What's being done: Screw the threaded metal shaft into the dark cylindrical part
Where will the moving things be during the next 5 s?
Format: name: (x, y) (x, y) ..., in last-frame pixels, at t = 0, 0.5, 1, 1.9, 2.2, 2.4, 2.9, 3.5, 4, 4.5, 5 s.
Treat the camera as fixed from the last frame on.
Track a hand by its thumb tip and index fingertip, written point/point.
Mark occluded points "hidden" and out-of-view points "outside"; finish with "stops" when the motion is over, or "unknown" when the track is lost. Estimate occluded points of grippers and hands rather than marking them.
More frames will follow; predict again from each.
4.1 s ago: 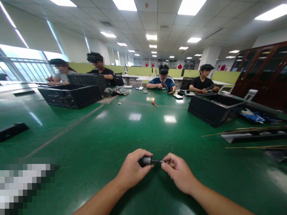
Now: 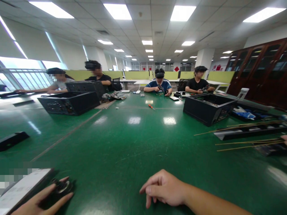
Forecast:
dark cylindrical part with silver collar and threaded shaft: hidden (149, 155) (145, 171) (148, 168) (148, 168) (148, 168) (147, 167) (147, 168) (147, 167) stops
right hand: (143, 192)/(140, 197) (161, 162)/(160, 156) (160, 178)/(153, 165) (153, 170)/(151, 170) (153, 170)/(152, 170) (154, 171)/(152, 170) (154, 170)/(153, 170) (154, 170)/(154, 170) stops

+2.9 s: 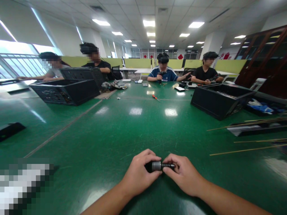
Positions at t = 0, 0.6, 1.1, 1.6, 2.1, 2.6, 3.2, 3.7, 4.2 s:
dark cylindrical part with silver collar and threaded shaft: (157, 166) (157, 167) (156, 166) (156, 165) (155, 164) (154, 163) (153, 162) (152, 160) (150, 157)
left hand: (159, 171)/(162, 162) (159, 172)/(162, 162) (158, 172)/(162, 162) (158, 170)/(161, 161) (157, 169)/(161, 160) (155, 168)/(159, 158) (155, 166)/(158, 157) (154, 165)/(158, 155) (152, 161)/(156, 153)
right hand: (165, 170)/(163, 169) (165, 169)/(164, 169) (165, 169)/(165, 169) (166, 168)/(165, 168) (166, 168)/(166, 168) (167, 169)/(166, 167) stops

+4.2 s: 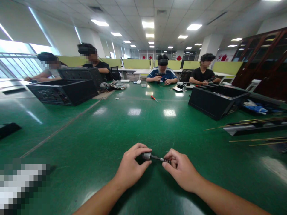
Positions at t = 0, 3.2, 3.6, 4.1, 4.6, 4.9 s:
dark cylindrical part with silver collar and threaded shaft: (148, 156) (89, 168) (161, 151) (158, 157) stops
left hand: (149, 160)/(153, 152) (95, 169)/(95, 159) (161, 157)/(164, 147) (158, 161)/(160, 153) stops
right hand: (164, 164)/(164, 164) (156, 195)/(148, 186) (166, 166)/(165, 153) (164, 167)/(162, 157) (162, 160)/(163, 159) (162, 159)/(163, 159)

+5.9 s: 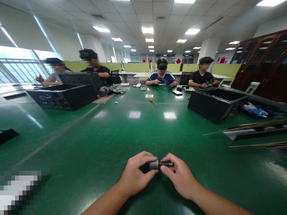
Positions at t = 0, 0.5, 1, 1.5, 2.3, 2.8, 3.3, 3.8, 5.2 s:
dark cylindrical part with silver collar and threaded shaft: (155, 165) (154, 166) (154, 165) (154, 164) (154, 163) (153, 163) (152, 162) (152, 162) (149, 161)
left hand: (156, 170)/(158, 161) (155, 169)/(158, 161) (155, 169)/(158, 160) (155, 168)/(158, 160) (154, 167)/(157, 158) (154, 166)/(156, 158) (153, 166)/(156, 158) (153, 165)/(155, 157) (150, 163)/(154, 154)
right hand: (161, 168)/(161, 167) (161, 168)/(161, 167) (161, 167)/(161, 166) (161, 166)/(162, 165) (162, 165)/(162, 163) (163, 164)/(163, 164) (163, 164)/(164, 164) (163, 163)/(164, 163) (164, 160)/(166, 166)

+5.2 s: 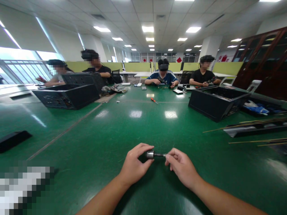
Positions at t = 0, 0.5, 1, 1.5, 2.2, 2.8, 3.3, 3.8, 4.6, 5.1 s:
dark cylindrical part with silver collar and threaded shaft: (151, 155) (134, 142) (67, 180) (65, 178) (58, 172) (86, 165) (99, 162) (148, 155) stops
left hand: (152, 158)/(155, 149) (136, 146)/(134, 137) (74, 179)/(74, 164) (99, 176)/(96, 163) (108, 162)/(113, 150) unknown
right hand: (165, 154)/(167, 161) (165, 156)/(167, 164) (162, 158)/(164, 165) (160, 161)/(158, 162) (160, 166)/(149, 177) (159, 170)/(150, 172) (158, 171)/(151, 169) (166, 157)/(163, 139) (156, 163)/(153, 156) (156, 160)/(152, 156)

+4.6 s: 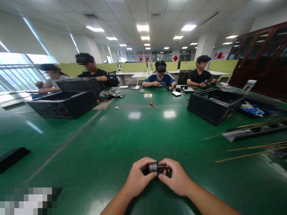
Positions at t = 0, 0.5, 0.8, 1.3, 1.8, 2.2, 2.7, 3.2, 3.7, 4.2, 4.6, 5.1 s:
dark cylindrical part with silver collar and threaded shaft: (153, 168) (154, 167) (154, 166) (154, 167) (155, 167) (155, 167) (154, 167) (154, 166) (153, 166) (153, 165) (152, 163) (150, 162)
left hand: (156, 173)/(157, 165) (157, 173)/(157, 163) (157, 173)/(158, 163) (156, 173)/(157, 163) (157, 173)/(158, 163) (157, 174)/(158, 164) (156, 173)/(157, 163) (156, 173)/(156, 163) (156, 172)/(156, 162) (155, 172)/(155, 161) (154, 170)/(154, 160) (152, 169)/(152, 160)
right hand: (161, 177)/(158, 169) (161, 173)/(157, 169) (161, 172)/(158, 169) (161, 169)/(159, 169) (162, 172)/(161, 170) (163, 172)/(161, 170) (163, 170)/(162, 169) (163, 171)/(162, 169) (164, 170)/(162, 168) (165, 169)/(163, 167) stops

